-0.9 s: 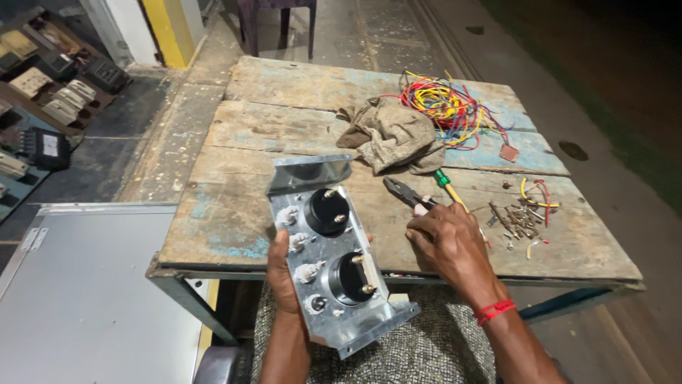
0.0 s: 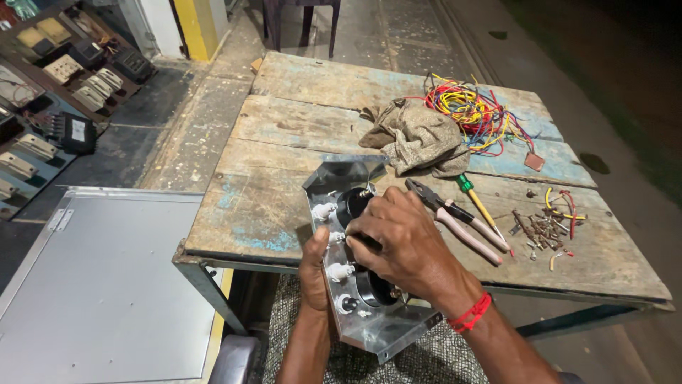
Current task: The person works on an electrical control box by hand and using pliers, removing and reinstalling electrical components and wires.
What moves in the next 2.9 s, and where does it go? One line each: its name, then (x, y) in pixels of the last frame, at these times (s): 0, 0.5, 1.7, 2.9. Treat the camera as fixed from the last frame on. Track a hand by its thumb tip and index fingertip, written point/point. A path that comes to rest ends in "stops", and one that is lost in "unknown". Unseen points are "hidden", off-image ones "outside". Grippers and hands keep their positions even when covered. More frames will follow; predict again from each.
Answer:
left hand: (320, 230)/(355, 214) (322, 233)/(353, 223) (322, 231)/(354, 222) (329, 237)/(352, 235)
right hand: (352, 245)/(355, 231) (351, 246)/(351, 228) (351, 244)/(355, 229) (355, 243)/(366, 244)

